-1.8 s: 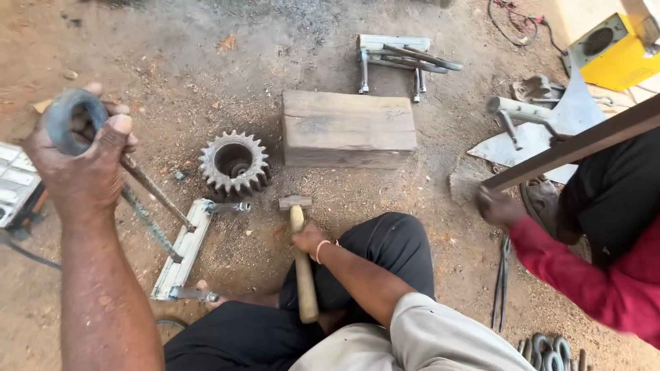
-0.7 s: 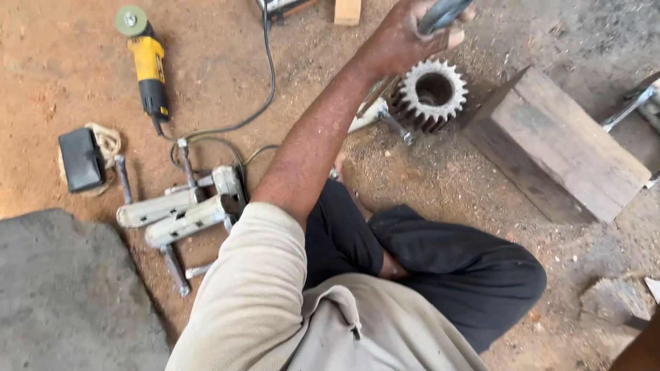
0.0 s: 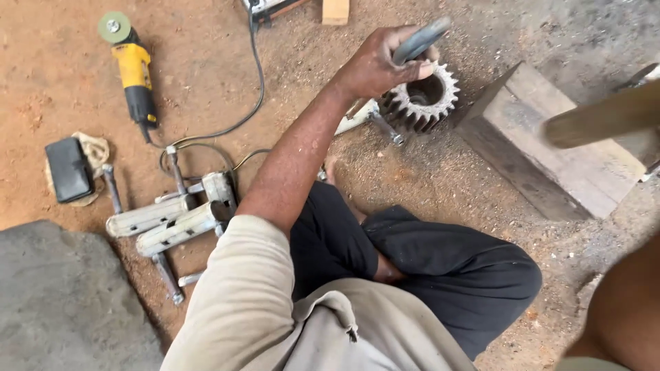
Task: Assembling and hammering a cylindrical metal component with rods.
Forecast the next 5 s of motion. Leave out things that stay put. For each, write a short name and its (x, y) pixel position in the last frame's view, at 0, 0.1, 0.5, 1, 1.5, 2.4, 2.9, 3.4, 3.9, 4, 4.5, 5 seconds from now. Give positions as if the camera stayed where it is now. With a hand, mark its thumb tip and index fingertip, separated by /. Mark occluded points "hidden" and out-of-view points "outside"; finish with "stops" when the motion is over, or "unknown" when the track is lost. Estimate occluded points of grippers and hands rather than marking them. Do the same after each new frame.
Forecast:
white metal cylinder with looped rod handle: (356, 116) (353, 116) (309, 128) (325, 134) (325, 134) (329, 85) (352, 9) (426, 90) (467, 91) (474, 69) (467, 39) (493, 62)
hammer with wooden handle: (608, 115) (493, 41) (608, 119) (447, 240) (451, 242) (459, 245) (459, 245) (459, 245) (459, 245) (459, 245) (456, 235) (454, 234)
left hand: (430, 71)/(434, 51) (431, 71)/(429, 58) (435, 100)/(440, 88) (409, 139)/(407, 113) (366, 133)/(378, 132) (322, 119)/(333, 126) (369, 128)/(363, 125) (396, 172)/(393, 139) (390, 63)/(380, 40) (409, 40)/(394, 16) outside (419, 9)/(416, 8)
right hand: (522, 85)/(544, 57) (515, 85)/(535, 61) (553, 158)/(574, 138) (442, 209)/(453, 196) (408, 192)/(428, 177) (351, 250)/(352, 234) (366, 249)/(391, 202) (468, 129)/(527, 61) (490, 155)/(570, 126) (486, 166)/(547, 131) (438, 212)/(455, 198) (436, 209)/(454, 195)

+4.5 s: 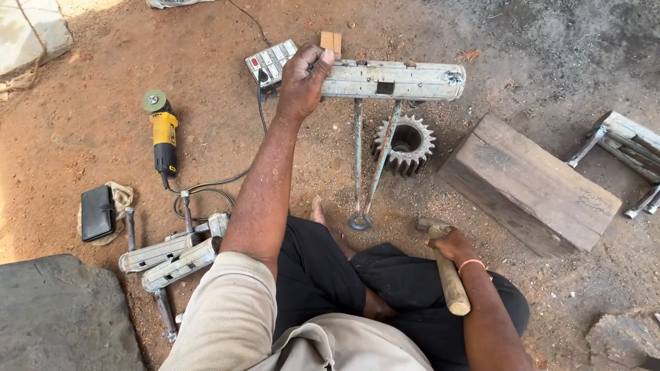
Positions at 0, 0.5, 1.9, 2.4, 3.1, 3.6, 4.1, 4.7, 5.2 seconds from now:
white metal cylinder with looped rod handle: (390, 81) (402, 90) hidden (420, 97) (404, 128) (403, 121) (397, 113) (383, 103) (388, 102)
hammer with wooden handle: (447, 264) (444, 263) (417, 274) (409, 264) (446, 257) (445, 259) (412, 253) (447, 243) (405, 225)
left hand: (330, 55)/(336, 63) (340, 60)/(350, 65) unknown
right hand: (429, 244)/(446, 233) (426, 241)/(445, 231) (426, 236)/(413, 235) (416, 234)/(404, 229) (451, 206)/(431, 203) (447, 218)/(431, 204) (424, 219)/(420, 211) (465, 218)/(471, 213) (421, 190)/(419, 189)

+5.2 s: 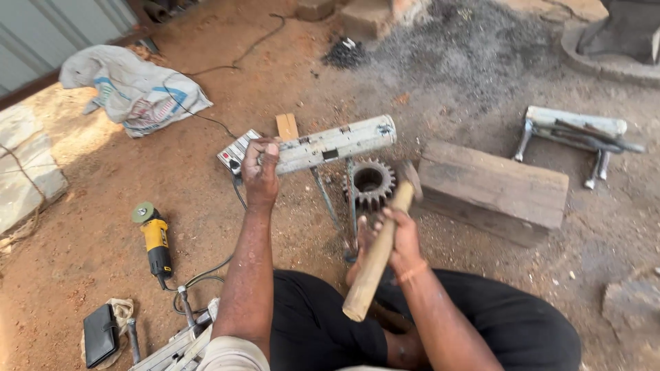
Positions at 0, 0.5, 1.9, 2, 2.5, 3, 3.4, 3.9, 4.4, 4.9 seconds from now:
white metal cylinder with looped rod handle: (330, 145) (323, 150) (336, 134) (330, 150) (359, 205) (404, 115) (440, 145) (448, 153) (443, 145) (443, 143)
hammer with wooden handle: (382, 243) (382, 231) (528, 351) (536, 358) stops
left hand: (270, 147)/(274, 148) (262, 148)/(269, 151) (285, 129)/(283, 131) (280, 147)/(279, 149) (353, 249)/(329, 223) (362, 253)/(358, 243) (420, 241)/(426, 237) (425, 168)/(460, 195) (425, 140)/(469, 182) (429, 144)/(471, 182)
right hand: (387, 210)/(385, 210) (384, 191)/(378, 187) unknown

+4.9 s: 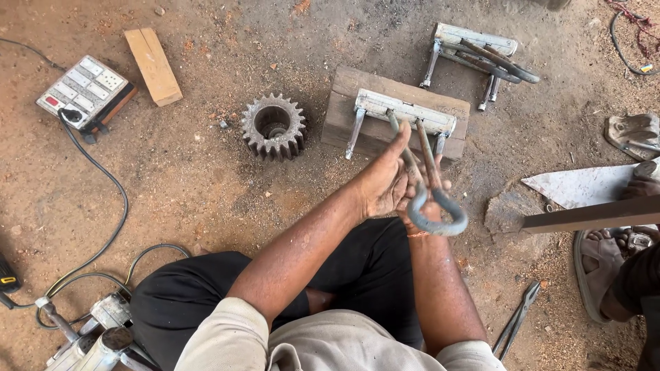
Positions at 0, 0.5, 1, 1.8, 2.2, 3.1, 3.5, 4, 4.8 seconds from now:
white metal cylinder with looped rod handle: (405, 113) (408, 117) (410, 117) (293, 147) (202, 230) (146, 182) (175, 195) (181, 198) (144, 184)
small metal nut: (223, 124) (223, 124) (223, 124) (223, 124) (218, 119) (203, 107) (251, 158) (263, 167) (266, 182)
left hand: (398, 124)/(438, 172) (377, 172)/(422, 209) (380, 194)/(406, 217) (347, 211)/(362, 164) (221, 171)/(200, 159) (122, 162)/(105, 159) (147, 166)/(125, 163) (163, 165)/(142, 161) (176, 176)/(143, 157)
right hand: (449, 177)/(425, 154) (439, 175)/(399, 169) (420, 180)/(396, 171) (361, 200)/(354, 196) (269, 124)/(263, 130) (211, 112)/(202, 102) (263, 166)/(259, 147) (270, 180)/(271, 160) (279, 190)/(272, 172)

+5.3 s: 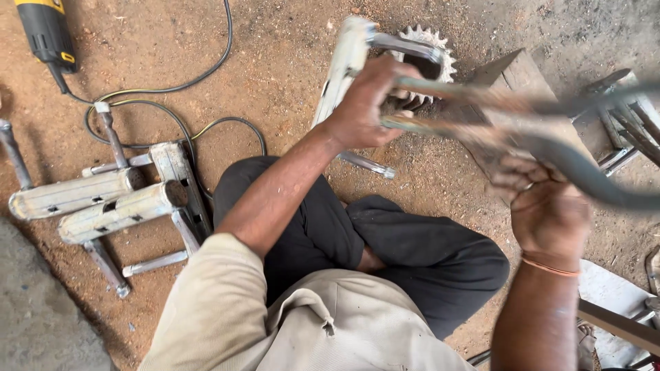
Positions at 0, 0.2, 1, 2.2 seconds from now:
white metal cylinder with looped rod handle: (342, 82) (384, 58) (582, 159) outside
small metal nut: (389, 173) (380, 163) hidden hidden
left hand: (405, 121)/(417, 82) (434, 125)/(467, 115) (528, 227)/(530, 237) (400, 152)/(389, 107)
right hand: (547, 182)/(533, 157) (593, 210)/(501, 180) (566, 335)/(522, 265) outside

